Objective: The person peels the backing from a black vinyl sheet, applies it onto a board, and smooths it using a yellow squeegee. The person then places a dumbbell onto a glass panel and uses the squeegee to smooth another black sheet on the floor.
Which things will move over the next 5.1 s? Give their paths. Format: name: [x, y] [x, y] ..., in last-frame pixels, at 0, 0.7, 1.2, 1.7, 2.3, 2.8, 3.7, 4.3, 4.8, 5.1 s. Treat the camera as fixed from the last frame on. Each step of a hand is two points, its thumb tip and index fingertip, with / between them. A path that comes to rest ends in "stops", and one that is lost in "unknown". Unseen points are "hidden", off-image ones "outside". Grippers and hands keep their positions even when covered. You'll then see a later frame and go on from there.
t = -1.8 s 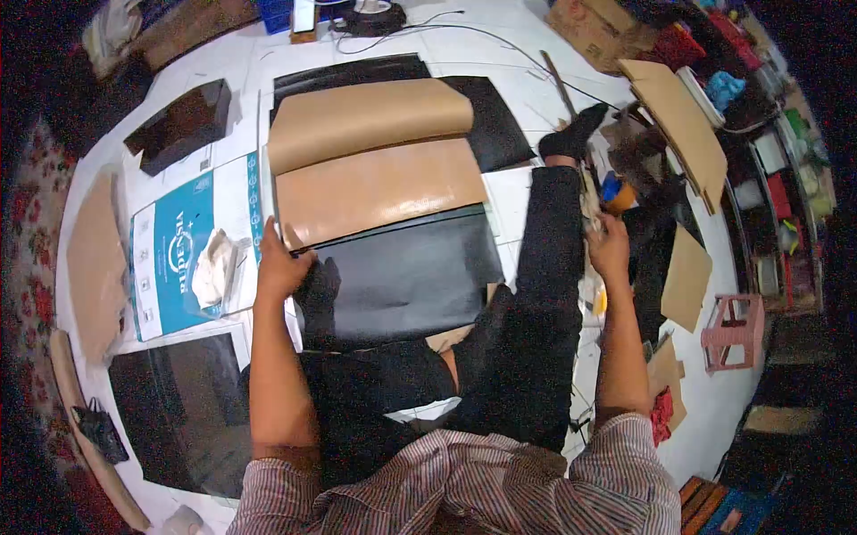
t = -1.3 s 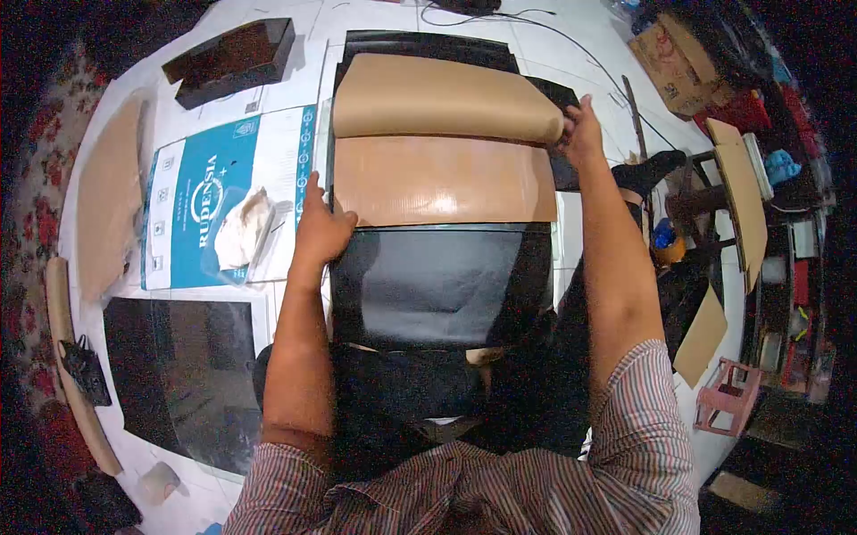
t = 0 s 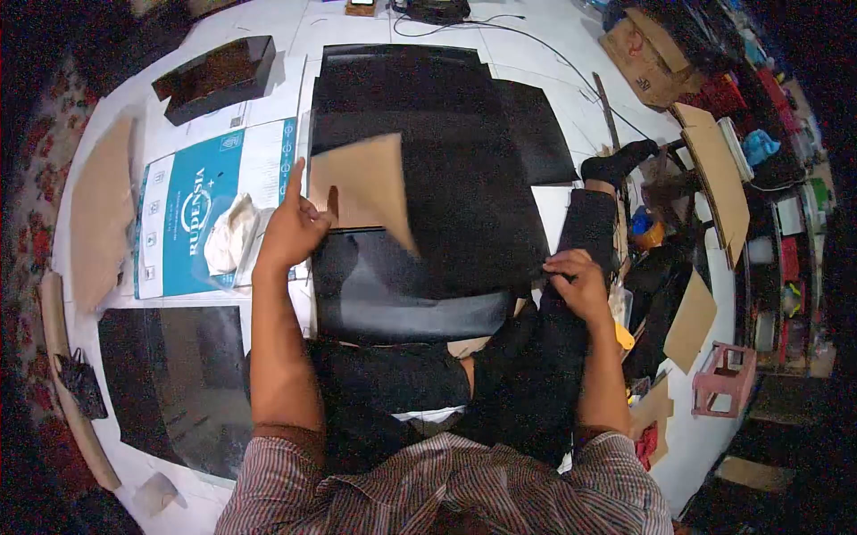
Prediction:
black vinyl sheet with tan backing: [449, 194] [417, 200] [410, 197] stops
yellow rectangular squeegee: [634, 403] [634, 403] [634, 403] [634, 403] [619, 396] [618, 393] [607, 256] [382, 138] [394, 199] [370, 127]
left hand: [324, 224]/[298, 163] [308, 210]/[311, 186] [316, 208]/[322, 181] [316, 202]/[324, 176] [320, 215]/[324, 189] [325, 224]/[327, 195] [393, 249]/[388, 234] [383, 272]/[380, 251] [365, 273]/[359, 267] [367, 276]/[358, 271]
right hand: [556, 277]/[549, 267] [460, 203]/[461, 186] [390, 214]/[403, 177] [596, 339]/[595, 328] [614, 407]/[627, 395] [611, 407]/[634, 379] [609, 263]/[620, 250] [392, 140]/[387, 131] [407, 206]/[396, 195] [382, 132]/[375, 125]

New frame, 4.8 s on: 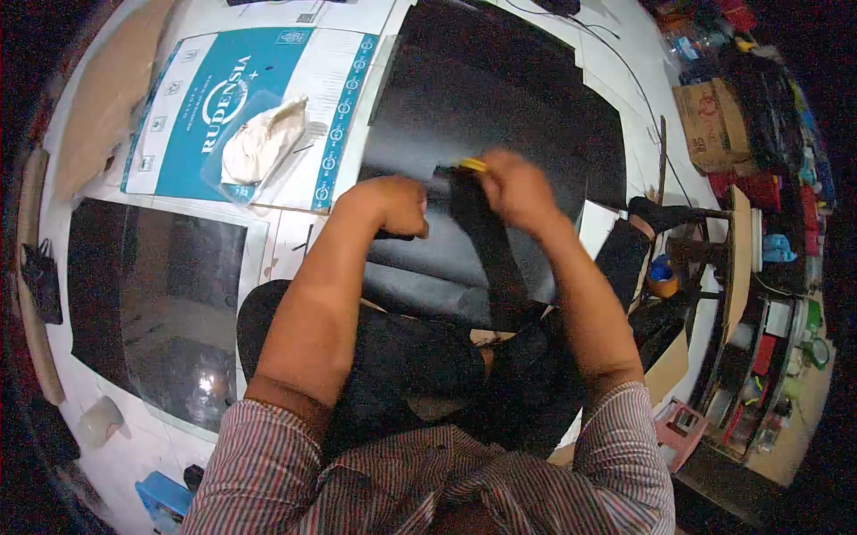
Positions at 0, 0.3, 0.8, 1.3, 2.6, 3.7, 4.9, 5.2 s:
yellow rectangular squeegee: [473, 165] [462, 77] [405, 188] [397, 68] [517, 109] [535, 184] [564, 239] [587, 151]
left hand: [419, 233]/[410, 223] [422, 238]/[408, 227] [394, 209]/[378, 198] [401, 223]/[386, 211] [448, 178]/[452, 160] [453, 188]/[454, 175] stops
right hand: [487, 178]/[478, 161] [476, 90]/[469, 79] [436, 197]/[419, 179] [420, 85]/[420, 75] [531, 126]/[520, 107] [549, 203]/[539, 180] [584, 252]/[569, 235] [595, 167]/[590, 151]

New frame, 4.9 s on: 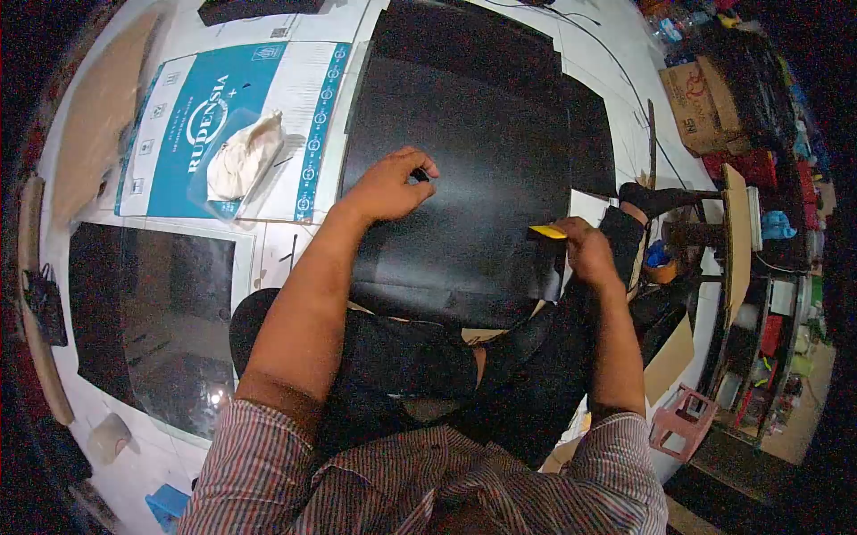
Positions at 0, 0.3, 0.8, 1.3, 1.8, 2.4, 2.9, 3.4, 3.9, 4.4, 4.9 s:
yellow rectangular squeegee: [549, 231] [568, 140] [552, 199] [550, 206] [334, 181] [555, 189] [374, 102] [533, 138] [569, 158] [564, 147] [583, 154]
left hand: [429, 188]/[430, 175] [429, 188]/[431, 174] [428, 187]/[431, 172] [400, 128]/[402, 110] [317, 90]/[329, 69] [415, 176]/[412, 164] [401, 179]/[394, 175] [401, 179]/[396, 173] unknown
right hand: [573, 243]/[556, 227] [579, 156]/[573, 140] [570, 216]/[559, 196] [543, 221]/[555, 211] [343, 200]/[349, 188] [555, 190]/[558, 190] [370, 99]/[391, 95] [529, 133]/[545, 147] [566, 154]/[577, 171] [561, 140]/[575, 156] [579, 152]/[590, 162]

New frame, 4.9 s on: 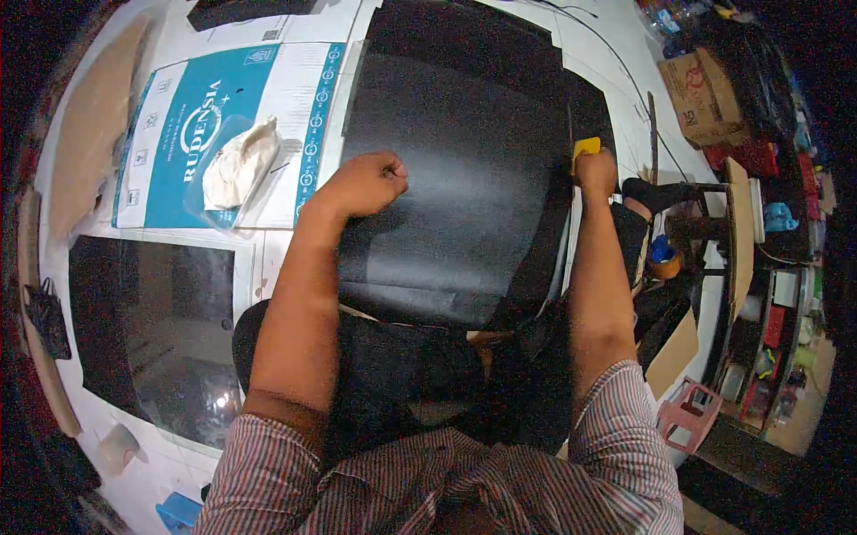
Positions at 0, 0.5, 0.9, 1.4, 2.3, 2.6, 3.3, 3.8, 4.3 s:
yellow rectangular squeegee: [585, 150] [402, 93] [363, 103] [367, 95] [350, 229] [433, 191] [465, 202] [574, 208] [400, 112]
left hand: [399, 181]/[396, 176] [394, 207]/[400, 188] [400, 212]/[403, 194] [398, 216]/[399, 200] [326, 100]/[346, 105] [378, 126]/[387, 139] [377, 148]/[389, 153] [389, 158]/[388, 155] [380, 162]/[388, 166]
right hand: [581, 149]/[593, 158] [413, 106]/[414, 102] [387, 109]/[381, 102] [384, 108]/[379, 96] [374, 234]/[360, 218] [458, 214]/[450, 191] [469, 211]/[479, 206] [572, 214]/[575, 222] [400, 117]/[426, 113]

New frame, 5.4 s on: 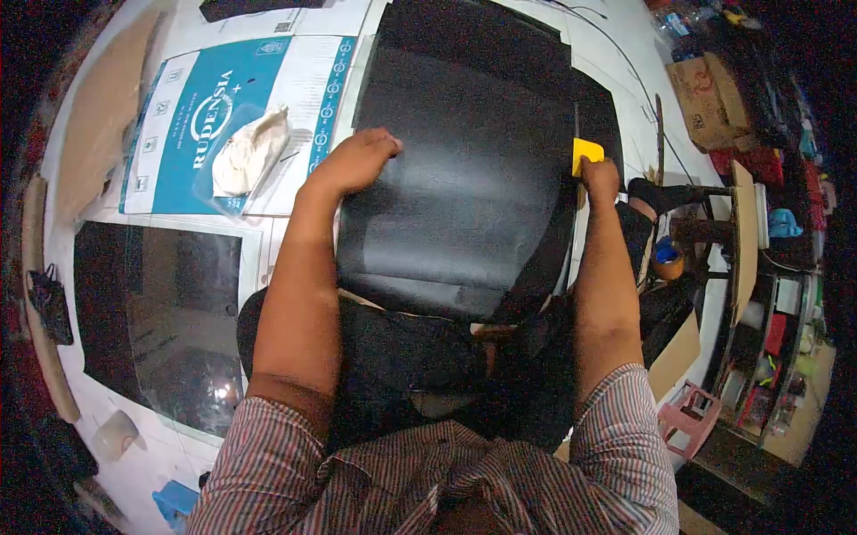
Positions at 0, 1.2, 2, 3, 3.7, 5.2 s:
black vinyl sheet with tan backing: [462, 167] [476, 167] [506, 166] [505, 183] [471, 149] [469, 150]
yellow rectangular squeegee: [587, 155] [596, 216] stops
left hand: [392, 147]/[393, 149] [381, 120]/[364, 141] [383, 113]/[374, 94] [380, 122]/[387, 101] [384, 144]/[343, 132] [433, 196]/[422, 145]
right hand: [578, 158]/[595, 162] [575, 206]/[575, 209] [626, 208]/[617, 190] [659, 227]/[639, 202] [566, 200]/[571, 197] [538, 193]/[564, 165]

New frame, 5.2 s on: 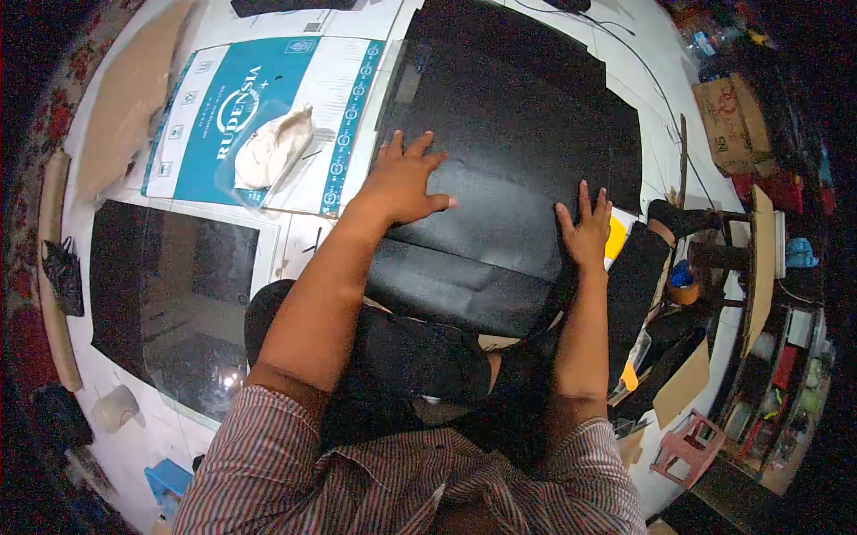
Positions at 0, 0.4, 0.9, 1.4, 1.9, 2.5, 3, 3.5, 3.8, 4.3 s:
glass panel: [201, 314] [201, 314] [201, 314] [201, 314] [201, 314] [201, 314] [201, 314] [197, 331] [199, 326] [194, 340]
left hand: [450, 204]/[443, 153] [443, 203]/[430, 148] [441, 206]/[428, 145] [450, 207]/[423, 142] [442, 242]/[409, 174] [203, 410]/[193, 409] [203, 415]/[208, 417] [208, 409]/[210, 425] [199, 412]/[212, 424] [189, 429]/[214, 438]
right hand: [557, 208]/[585, 182] [549, 204]/[576, 177] [542, 203]/[569, 176] [540, 202]/[568, 175] [540, 202]/[567, 175] [328, 222]/[340, 188] [227, 261]/[237, 227] [219, 255]/[244, 218] [210, 251]/[245, 211] [206, 259]/[238, 228]

